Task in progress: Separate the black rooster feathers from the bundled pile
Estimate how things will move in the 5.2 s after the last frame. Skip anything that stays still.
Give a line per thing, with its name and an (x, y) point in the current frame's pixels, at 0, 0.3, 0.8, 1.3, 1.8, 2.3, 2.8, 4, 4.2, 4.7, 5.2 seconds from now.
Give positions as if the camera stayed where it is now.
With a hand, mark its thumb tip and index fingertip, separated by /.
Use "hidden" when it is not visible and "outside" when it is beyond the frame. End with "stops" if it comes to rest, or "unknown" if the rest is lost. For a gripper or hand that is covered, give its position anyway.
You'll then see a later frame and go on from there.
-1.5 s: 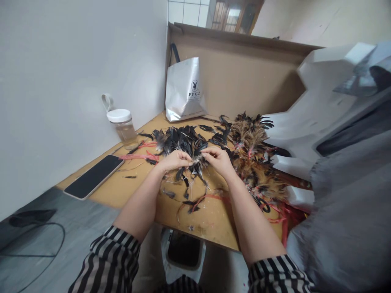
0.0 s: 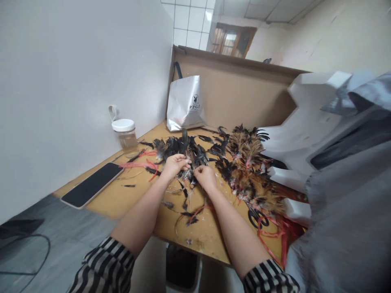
bunch of long black rooster feathers: (188, 149) (193, 152) (196, 149) (196, 149) (195, 149) (195, 151) (199, 151) (201, 149) (204, 148) (203, 144) (196, 139)
left hand: (190, 161)/(187, 159) (191, 161)/(191, 162) (193, 162)/(192, 160) (194, 164)/(193, 163) (193, 164)/(191, 163) (195, 167)/(192, 162) (196, 168)/(194, 166) (196, 167)/(196, 168) (196, 168)/(196, 168) (196, 166)/(194, 165) (191, 162)/(189, 161)
right hand: (194, 170)/(195, 173) (199, 166)/(199, 168) (198, 165)/(199, 166) (195, 167)/(194, 168) (196, 165)/(196, 166) (196, 165)/(196, 166) (196, 163)/(197, 166) (203, 161)/(205, 167) (203, 160)/(202, 166) (202, 161)/(201, 163) (210, 159)/(210, 161)

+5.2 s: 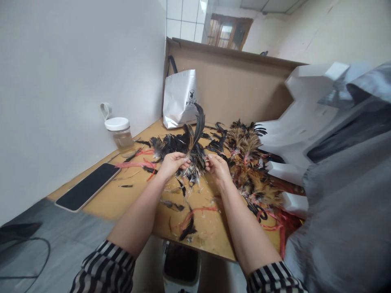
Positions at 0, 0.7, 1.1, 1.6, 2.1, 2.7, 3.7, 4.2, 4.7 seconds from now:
bunch of long black rooster feathers: (194, 136) (174, 130) (172, 130) (179, 133) (190, 137) (192, 138) (196, 140) stops
short black feather: hidden (212, 170) (191, 183) (176, 196) stops
left hand: (190, 160)/(187, 158) (178, 152)/(177, 151) (177, 152)/(177, 151) (180, 155)/(179, 155) (187, 160)/(184, 161) (190, 161)/(187, 161) (191, 162)/(189, 162) (192, 164)/(190, 164) (193, 166)/(191, 166)
right hand: (209, 156)/(208, 158) (221, 156)/(219, 157) (194, 166)/(192, 167) (208, 162)/(205, 163) (205, 165)/(204, 167) (202, 166)/(201, 167) (194, 160)/(196, 162) stops

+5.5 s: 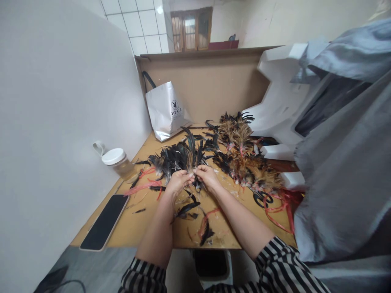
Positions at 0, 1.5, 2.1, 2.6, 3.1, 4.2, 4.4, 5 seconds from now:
bunch of long black rooster feathers: (192, 151) (193, 152) (191, 150) (177, 150) (178, 149) (188, 149) (188, 149) (183, 150)
left hand: (194, 176)/(193, 175) (193, 175)/(193, 174) (194, 175)/(193, 176) (187, 169)/(187, 170) (187, 169)/(186, 170) (190, 172)/(191, 172) (191, 173)/(191, 173) (189, 172)/(187, 173)
right hand: (194, 170)/(197, 172) (193, 171)/(194, 174) (192, 171)/(193, 174) (207, 162)/(207, 164) (204, 162)/(205, 163) (191, 167)/(194, 170) stops

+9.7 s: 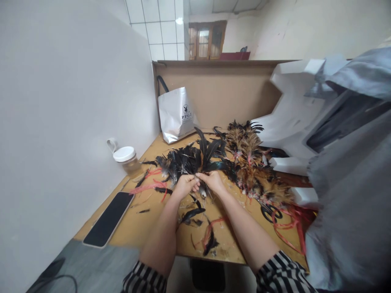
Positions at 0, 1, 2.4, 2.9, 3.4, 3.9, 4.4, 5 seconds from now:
bunch of long black rooster feathers: (205, 151) (185, 149) (175, 147) (182, 151) (192, 153) (196, 152) stops
red plastic ribbon: (211, 222) (211, 222) (209, 224) (216, 182) (204, 183) (199, 186) stops
left hand: (200, 179)/(199, 185) (192, 172)/(194, 173) (185, 171)/(186, 170) (190, 174)/(192, 174) (198, 179)/(199, 179) (200, 179)/(200, 182) stops
right hand: (197, 174)/(200, 179) (197, 174)/(197, 172) (216, 232)/(211, 225) (218, 181)/(216, 180) (204, 179)/(206, 181) stops

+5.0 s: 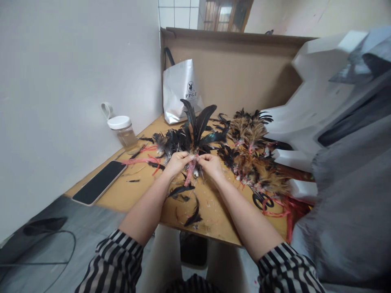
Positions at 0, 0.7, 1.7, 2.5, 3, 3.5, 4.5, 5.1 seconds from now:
bunch of long black rooster feathers: (195, 129) (189, 127) (194, 127) (190, 126) (148, 115) (145, 114) (205, 137) (215, 141)
red plastic ribbon: (192, 167) (192, 167) (190, 168) (194, 161) (156, 153) (145, 152) (144, 163) (144, 163)
left hand: (195, 157)/(195, 161) (192, 155)/(191, 158) (194, 157)/(194, 158) (191, 155)/(191, 158) (156, 145)/(155, 145) (146, 143)/(143, 142) (201, 161)/(201, 163) (199, 164)/(201, 170)
right hand: (196, 158)/(197, 160) (199, 159)/(199, 160) (195, 160)/(195, 162) (198, 159)/(199, 160) (223, 150)/(225, 151) (215, 152)/(216, 154) (211, 153)/(210, 152) (199, 161)/(197, 162)

